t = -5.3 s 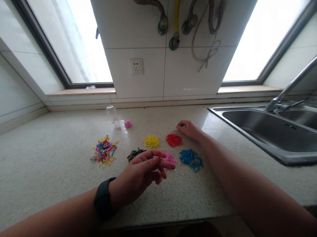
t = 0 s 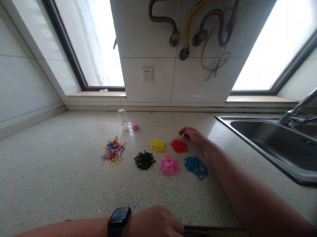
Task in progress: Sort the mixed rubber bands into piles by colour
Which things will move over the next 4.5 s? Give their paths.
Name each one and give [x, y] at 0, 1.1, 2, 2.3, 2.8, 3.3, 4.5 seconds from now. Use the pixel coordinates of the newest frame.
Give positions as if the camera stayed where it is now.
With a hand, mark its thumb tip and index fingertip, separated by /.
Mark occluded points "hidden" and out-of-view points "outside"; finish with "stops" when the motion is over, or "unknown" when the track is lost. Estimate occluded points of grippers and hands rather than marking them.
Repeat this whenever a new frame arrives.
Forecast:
blue rubber band: hidden hidden [136, 137] [165, 127] [172, 132] [173, 130] [176, 136]
left hand: outside [114, 142]/[115, 142] [136, 135]/[134, 137] [162, 123]/[160, 126] [169, 129]/[167, 132] [169, 129]/[168, 129] [174, 135]/[172, 133]
right hand: [185, 133]/[179, 134] [184, 133]/[179, 134] [183, 133]/[178, 134] [183, 133]/[178, 134] [181, 134]/[176, 135] stops

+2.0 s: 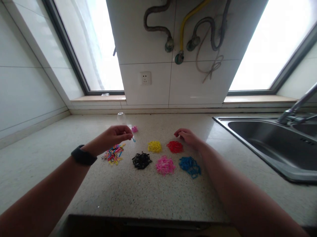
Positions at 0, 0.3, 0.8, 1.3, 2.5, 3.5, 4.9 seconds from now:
blue rubber band: [133, 139] [158, 130] [166, 134] [166, 132] [167, 137] [169, 134] [194, 160]
left hand: [133, 137]/[132, 139] [155, 126]/[153, 128] [162, 131]/[161, 134] [161, 131]/[161, 131] [166, 137]/[164, 135] [168, 136]/[168, 133] [165, 138]/[169, 138]
right hand: [180, 134]/[175, 136] [180, 134]/[175, 136] [178, 136]/[173, 137] [177, 136]/[173, 137] [176, 137]/[172, 139] [171, 133]/[171, 134] [196, 163]/[199, 166]

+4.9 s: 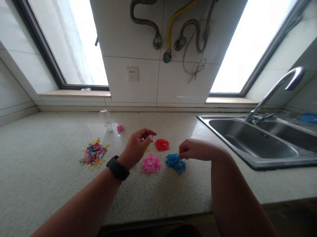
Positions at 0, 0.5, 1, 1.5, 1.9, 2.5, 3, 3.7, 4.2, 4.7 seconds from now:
left hand: [152, 136]/[155, 136] [154, 139]/[158, 139] [154, 139]/[158, 139] [164, 157]/[169, 156] [163, 170]/[167, 168] [165, 215]/[160, 211] [162, 216]/[158, 213] [152, 199]/[149, 197] [103, 135]/[103, 131] [98, 139]/[100, 135]
right hand: [181, 158]/[183, 161] [182, 160]/[184, 161] [179, 149]/[183, 153] [174, 132]/[175, 136] [173, 131]/[174, 136] [173, 132]/[174, 136] [174, 129]/[175, 133] [173, 131]/[174, 134] stops

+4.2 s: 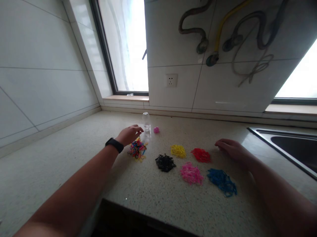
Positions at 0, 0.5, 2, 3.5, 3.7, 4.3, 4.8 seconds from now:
black rubber band: hidden hidden [201, 180] [201, 187] [199, 188] [204, 192] [207, 190]
left hand: [144, 134]/[144, 131] [139, 138]/[141, 134] [200, 179]/[201, 187] [197, 176]/[197, 187] [197, 177]/[195, 188] [201, 183]/[198, 190] [202, 188]/[203, 189]

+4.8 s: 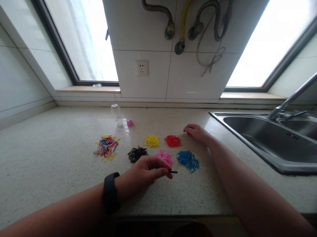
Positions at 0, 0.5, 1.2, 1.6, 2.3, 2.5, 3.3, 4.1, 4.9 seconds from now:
black rubber band: [173, 172] [172, 171] [168, 173] [167, 169] [166, 167] [165, 167] [165, 164] [142, 140] [137, 146]
left hand: [169, 171]/[171, 171] [169, 173]/[172, 170] [167, 174]/[166, 171] [166, 168]/[168, 170] [166, 166]/[164, 167] [164, 164]/[165, 166] [163, 159]/[166, 167] [142, 140]/[145, 140] [137, 145]/[136, 146]

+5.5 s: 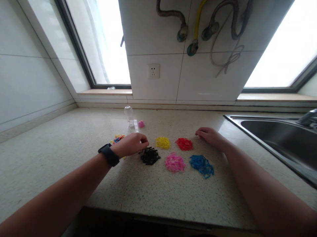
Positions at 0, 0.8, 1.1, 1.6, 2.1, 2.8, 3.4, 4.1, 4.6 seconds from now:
left hand: [149, 144]/[147, 147] [148, 145]/[151, 147] [148, 146]/[154, 148] [149, 148]/[157, 149] [151, 151]/[161, 151] [183, 203]/[191, 202] [194, 236]/[198, 226] [193, 235]/[199, 224] [191, 234]/[199, 225]
right hand: [197, 133]/[196, 136] [196, 133]/[196, 136] [197, 132]/[196, 136] [196, 133]/[196, 136] [197, 133]/[195, 136] [196, 133]/[196, 136] [180, 125]/[179, 126] [126, 144]/[126, 143] [123, 145]/[128, 144]

